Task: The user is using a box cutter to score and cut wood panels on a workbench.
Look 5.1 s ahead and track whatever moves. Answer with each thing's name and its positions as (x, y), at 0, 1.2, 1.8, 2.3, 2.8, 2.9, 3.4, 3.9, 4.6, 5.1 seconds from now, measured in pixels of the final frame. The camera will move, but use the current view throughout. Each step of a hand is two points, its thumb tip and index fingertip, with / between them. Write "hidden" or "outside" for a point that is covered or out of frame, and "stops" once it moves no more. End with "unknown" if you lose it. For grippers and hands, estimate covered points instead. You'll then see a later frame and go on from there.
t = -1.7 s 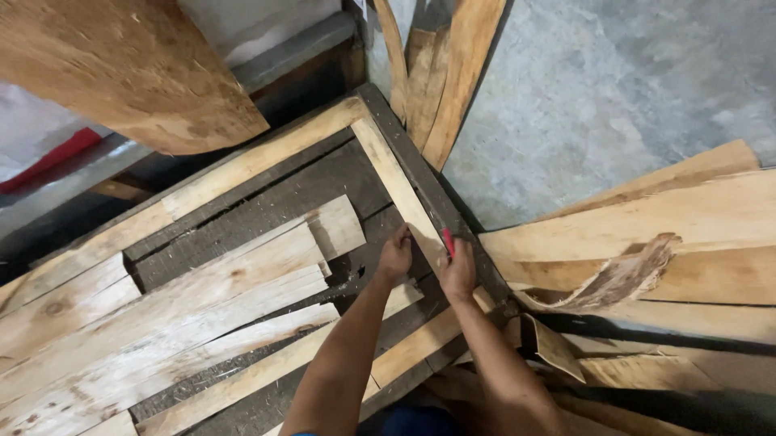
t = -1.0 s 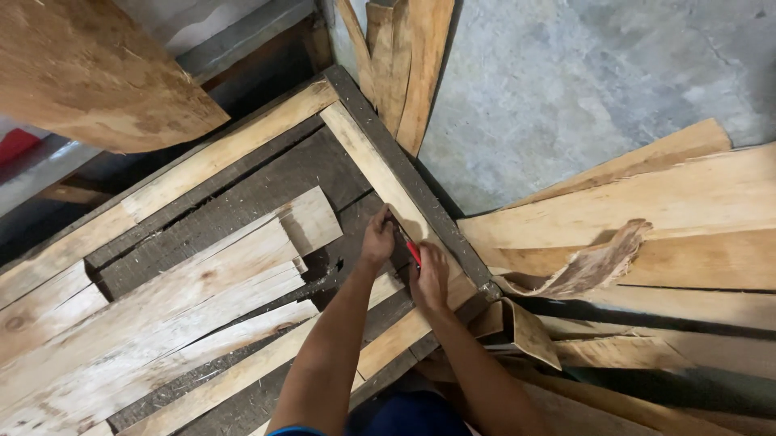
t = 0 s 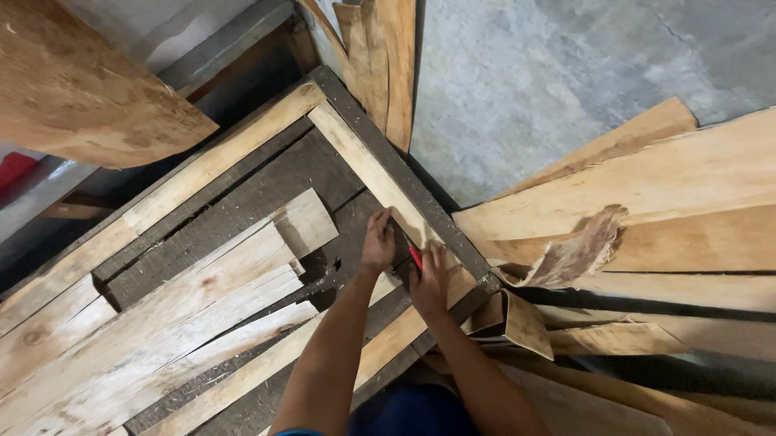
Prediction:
red box cutter: (413, 254) (392, 260) (178, 344) (67, 376) (59, 411) (83, 405) (153, 403) (40, 394) (41, 346) (9, 362)
short narrow wood strip: (382, 185) (373, 201) (343, 207) stops
pale wood panel with forked end: (109, 369) (109, 369) (109, 369) outside outside outside outside (273, 406) stops
wide knotted wood panel: (139, 312) (139, 312) (139, 312) (139, 312) (139, 312) (139, 312) (139, 312) (139, 312) outside outside
left hand: (388, 227)/(389, 208) (319, 313)/(319, 304) (129, 385)/(129, 379) (19, 427)/outside outside outside outside outside outside outside
right hand: (412, 267)/(423, 246) (388, 273)/(398, 257) (178, 354)/(174, 337) (74, 385)/(68, 370) (59, 423)/(65, 407) (79, 421)/(92, 401) (148, 416)/(163, 402) (39, 401)/(35, 389) (41, 355)/(38, 339) (6, 372)/(14, 356)

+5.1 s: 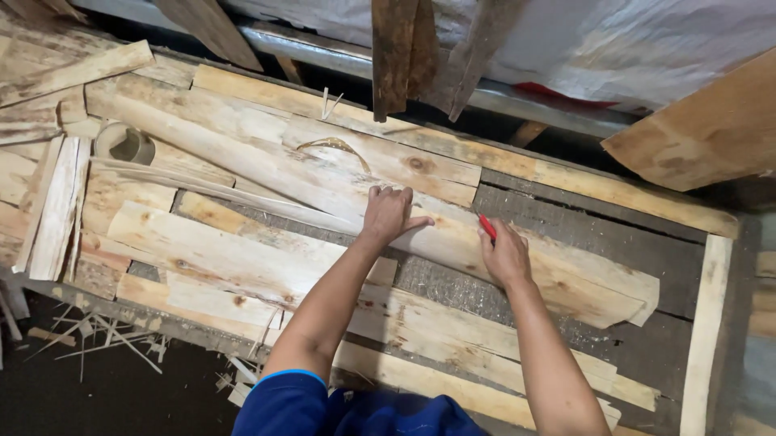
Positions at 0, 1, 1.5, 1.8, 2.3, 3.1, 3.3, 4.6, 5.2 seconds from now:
red box cutter: (486, 225) (487, 310) (491, 296) (518, 304) (541, 316) (522, 318) (528, 322) (530, 334) (530, 336)
wide knotted wood panel: (370, 212) (364, 308) (341, 321) stops
pale wood panel with speckled edge: (637, 291) (637, 291) (637, 291) (438, 233) (422, 237) (414, 239) (392, 235) (385, 255) (386, 254)
left hand: (433, 224)/(406, 202) (440, 322)/(403, 307) (417, 278)/(406, 280) (414, 240)/(418, 247) (414, 249)/(417, 247) (386, 249)/(391, 244) (374, 251)/(380, 245) (380, 277)/(373, 281) (381, 276)/(374, 281)
right hand: (482, 230)/(487, 224) (481, 323)/(484, 316) (483, 302)/(487, 301) (501, 302)/(492, 308) (524, 310)/(515, 312) (510, 314)/(507, 314) (515, 319)/(512, 316) (512, 321)/(510, 329) (514, 325)/(518, 327)

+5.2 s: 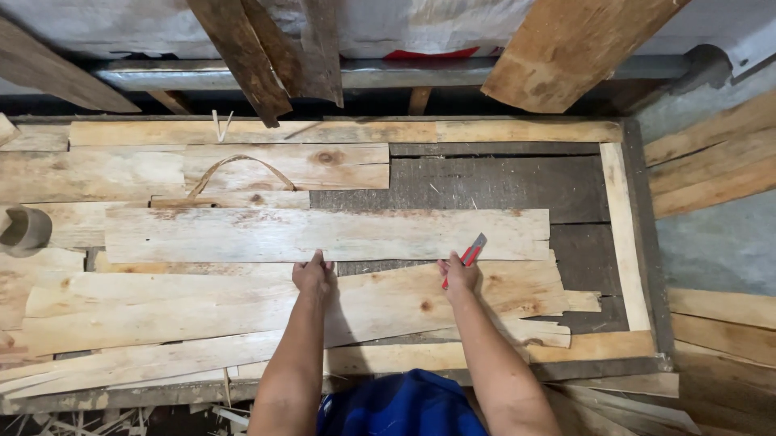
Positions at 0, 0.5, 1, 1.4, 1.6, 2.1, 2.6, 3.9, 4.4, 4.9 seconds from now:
red box cutter: (469, 256) (472, 262) (501, 237) (530, 191) (535, 183) (549, 177) (532, 156) (535, 157) stops
pale wood panel with speckled edge: (330, 235) (330, 237) (354, 215) (384, 164) (387, 156) (399, 154) (401, 152) (401, 146) stops
left hand: (319, 250)/(314, 257) (318, 251)/(316, 257) (333, 234)/(332, 232) (364, 184)/(362, 182) (373, 178)/(370, 175) (382, 177)/(378, 175) (383, 179)/(379, 174) (390, 176)/(385, 171) stops
right hand: (453, 252)/(458, 253) (456, 254)/(462, 255) (484, 228)/(485, 233) (514, 181)/(515, 185) (520, 174)/(521, 178) (533, 172)/(534, 176) (523, 159)/(541, 147) (526, 160)/(545, 149) (527, 158)/(549, 145) (527, 157)/(551, 140)

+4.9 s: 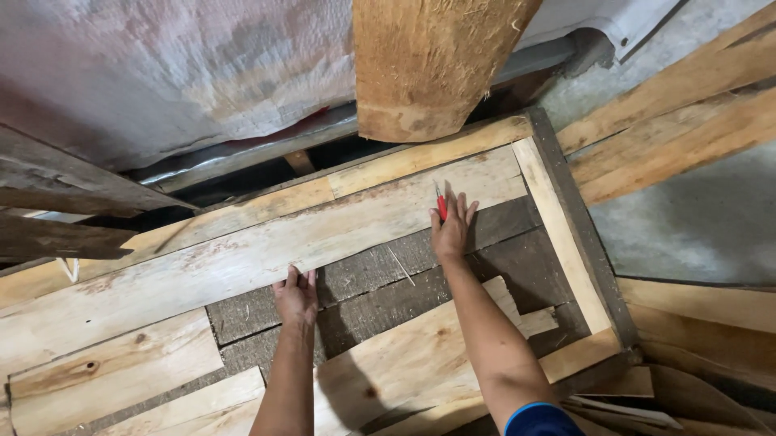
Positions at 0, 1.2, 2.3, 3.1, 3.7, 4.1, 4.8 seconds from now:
red box cutter: (441, 205) (444, 206) (441, 206) (454, 210) (346, 251) (322, 258) (293, 241)
pale wood panel with speckled edge: (285, 245) (304, 244) (302, 244) (298, 248) (285, 251) (289, 252) (294, 250)
left hand: (291, 269)/(285, 262) (299, 266)/(297, 262) (296, 254)/(270, 232) (302, 254)/(276, 231) (298, 260)/(280, 229) stops
right hand: (429, 210)/(449, 186) (433, 216)/(451, 196) (431, 217)/(450, 197) (441, 220)/(457, 197) (340, 269)/(347, 248) (319, 278)/(331, 246) (297, 263)/(302, 230)

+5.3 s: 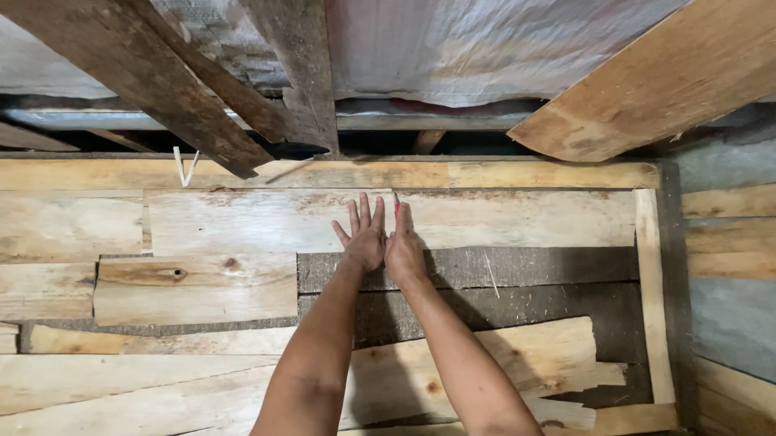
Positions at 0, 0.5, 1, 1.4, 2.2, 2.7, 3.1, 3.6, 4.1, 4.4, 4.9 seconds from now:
red box cutter: (396, 207) (399, 210) (398, 214) (397, 218) (398, 235) (398, 249) (397, 253) (397, 260) (401, 235) (397, 211) (394, 207)
right hand: (393, 234)/(411, 202) (394, 235)/(413, 201) (397, 239)/(409, 205) (396, 244)/(408, 209) (393, 263)/(411, 226) (393, 276)/(411, 240) (392, 281)/(411, 244) (390, 289)/(411, 252) (395, 258)/(416, 225) (393, 231)/(410, 199) (389, 228)/(408, 197)

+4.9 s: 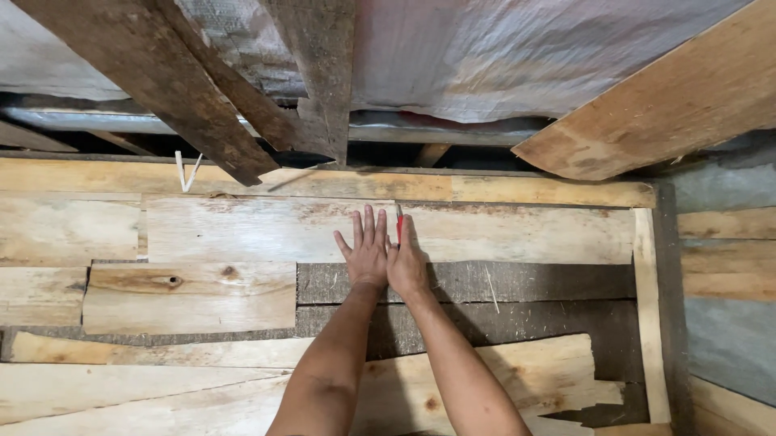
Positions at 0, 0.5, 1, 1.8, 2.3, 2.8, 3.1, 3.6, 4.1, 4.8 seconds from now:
red box cutter: (399, 225) (398, 222) (398, 230) (396, 263) (396, 265) (403, 272) (401, 271) (398, 270) (398, 272) (410, 259)
right hand: (394, 246)/(413, 216) (392, 243)/(411, 214) (394, 254)/(409, 222) (390, 290)/(410, 253) (388, 294)/(411, 257) (396, 295)/(416, 263) (396, 293)/(415, 260) (393, 295)/(412, 260) (390, 303)/(411, 267) (404, 279)/(423, 247)

